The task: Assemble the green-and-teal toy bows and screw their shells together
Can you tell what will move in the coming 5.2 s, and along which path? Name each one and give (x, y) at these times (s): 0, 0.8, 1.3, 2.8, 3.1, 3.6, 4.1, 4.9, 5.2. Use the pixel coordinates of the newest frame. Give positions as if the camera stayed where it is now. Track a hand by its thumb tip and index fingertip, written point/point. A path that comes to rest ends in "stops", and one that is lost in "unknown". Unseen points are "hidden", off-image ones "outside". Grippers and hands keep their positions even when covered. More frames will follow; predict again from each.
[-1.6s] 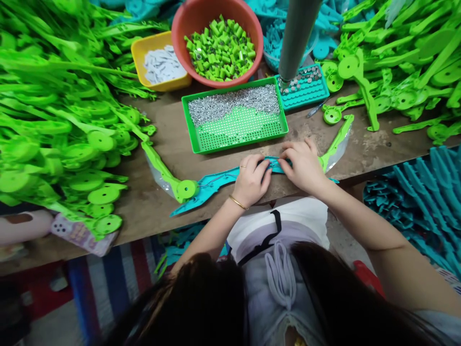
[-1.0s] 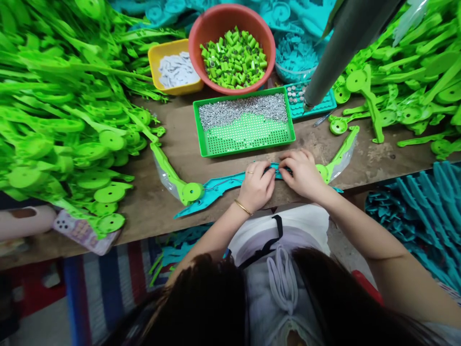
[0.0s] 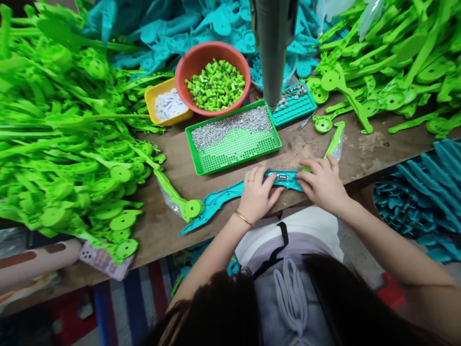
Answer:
left hand: (281, 187)/(277, 176) (274, 186)/(271, 174) (263, 187)/(264, 185) (272, 196)/(268, 183) (271, 199)/(268, 185) (271, 200)/(268, 187) (279, 195)/(273, 178) (273, 189)/(273, 178) (276, 193)/(273, 178)
right hand: (299, 180)/(297, 178) (298, 180)/(296, 179) (274, 185)/(268, 180) (272, 189)/(269, 181) (268, 195)/(266, 178) (267, 196)/(265, 181) (305, 177)/(305, 176) (302, 180)/(299, 183) (303, 182)/(300, 180)

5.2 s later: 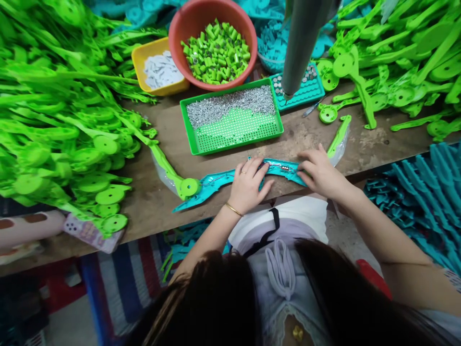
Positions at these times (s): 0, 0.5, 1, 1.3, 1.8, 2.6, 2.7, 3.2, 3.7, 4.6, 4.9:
left hand: (272, 180)/(270, 166) (266, 184)/(266, 171) (277, 177)/(279, 168) (275, 176)/(279, 171) (275, 176)/(276, 160) (259, 173)/(260, 169) (263, 172)/(264, 168) (268, 166)/(270, 166) (275, 172)/(273, 166) (270, 168)/(271, 163) (269, 165)/(271, 164)
right hand: (300, 172)/(297, 170) (310, 167)/(306, 162) (285, 174)/(281, 172) (290, 182)/(286, 172) (291, 183)/(289, 167) (275, 167)/(271, 164) (271, 166)/(269, 163) (274, 163)/(274, 164) stops

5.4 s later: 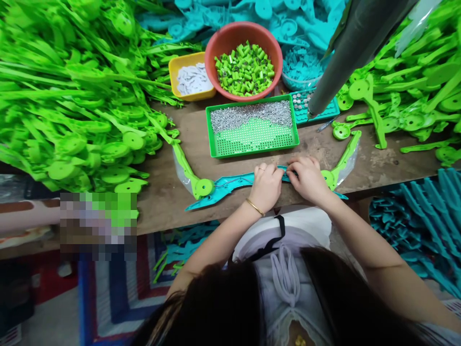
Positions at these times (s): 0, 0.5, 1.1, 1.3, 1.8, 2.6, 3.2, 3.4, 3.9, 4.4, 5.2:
small green plastic insert: hidden hidden hidden hidden hidden hidden hidden hidden (206, 102) (180, 152) hidden
left hand: (281, 175)/(282, 176) (279, 176)/(282, 178) (274, 186)/(276, 180) (278, 190)/(277, 180) (254, 189)/(257, 179) outside unknown
right hand: (288, 171)/(287, 173) (289, 170)/(287, 169) (289, 176)/(288, 173) (290, 176)/(289, 169) (351, 48)/(346, 52) (302, 45)/(299, 49) (246, 76)/(249, 67) (245, 70)/(246, 67) (204, 105)/(205, 96) (175, 162)/(184, 164) (194, 94)/(202, 102)

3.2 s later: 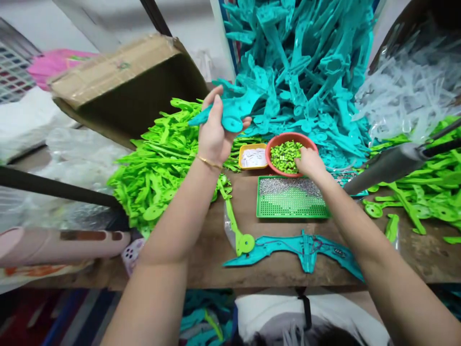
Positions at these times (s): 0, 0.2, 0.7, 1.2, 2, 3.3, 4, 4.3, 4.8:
teal bow cover shell: (249, 99) (223, 108) (243, 148) (245, 154) (265, 153) (279, 282) (283, 293) (282, 298) (254, 278)
small green plastic insert: hidden hidden (285, 186) (269, 221) hidden outside outside outside outside
small green plastic insert: hidden hidden hidden hidden hidden (253, 207) (244, 230) (249, 235) hidden
left hand: (215, 92)/(224, 86) (182, 162)/(209, 135) (201, 242)/(231, 194) (271, 287)/(259, 218) (305, 290)/(290, 225) (218, 232)/(264, 225) (230, 233)/(263, 226) (237, 242)/(263, 217) (128, 253)/(185, 210)
right hand: (295, 160)/(296, 154) (293, 155)/(292, 152) (285, 189)/(283, 181) (266, 228)/(266, 228) (289, 187)/(281, 185) (254, 213)/(250, 202) (245, 235)/(246, 224) (247, 241)/(248, 231) (290, 288)/(272, 274)

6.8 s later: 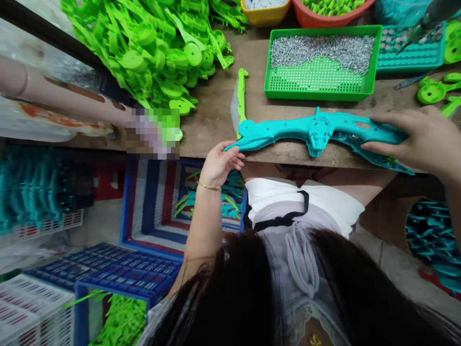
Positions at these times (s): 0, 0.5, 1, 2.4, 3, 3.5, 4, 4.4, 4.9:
teal bow base shell with green limbs: (316, 145) (314, 144) (304, 144) (322, 125) (321, 126) (315, 124) (312, 124) (311, 121) (313, 138)
teal bow cover shell: (318, 131) (318, 132) (316, 133) (367, 106) (357, 110) (362, 106) (358, 107) (355, 104) (347, 124)
left hand: (239, 145)/(236, 144) (230, 136)/(236, 147) (221, 124)/(218, 126) (419, 136)/(380, 138) (417, 144)/(382, 144) (424, 133)/(380, 134) (426, 121)/(407, 102) (432, 107)/(423, 94) (411, 90)/(376, 108)
right hand: (365, 144)/(368, 118) (360, 148)/(368, 124) (391, 134)/(384, 122) (414, 163)/(402, 158) (399, 172)/(381, 169) (430, 156)/(408, 160) (450, 133)/(411, 141) (456, 116)/(414, 128) (448, 113)/(415, 126)

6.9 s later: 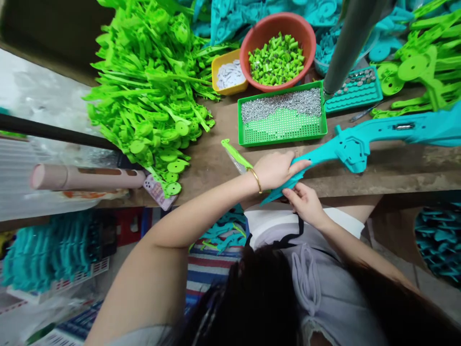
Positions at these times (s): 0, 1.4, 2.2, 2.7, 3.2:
teal bow base shell with green limbs: (353, 155) (312, 174) (309, 179) stops
teal bow cover shell: (352, 148) (312, 169) (309, 174) stops
left hand: (311, 160)/(293, 166) (275, 174)/(260, 177) (273, 171)/(263, 180) stops
right hand: (283, 189)/(288, 197) (320, 155)/(314, 150) (364, 106)/(358, 106) (318, 40)/(331, 47) (333, 19)/(335, 17)

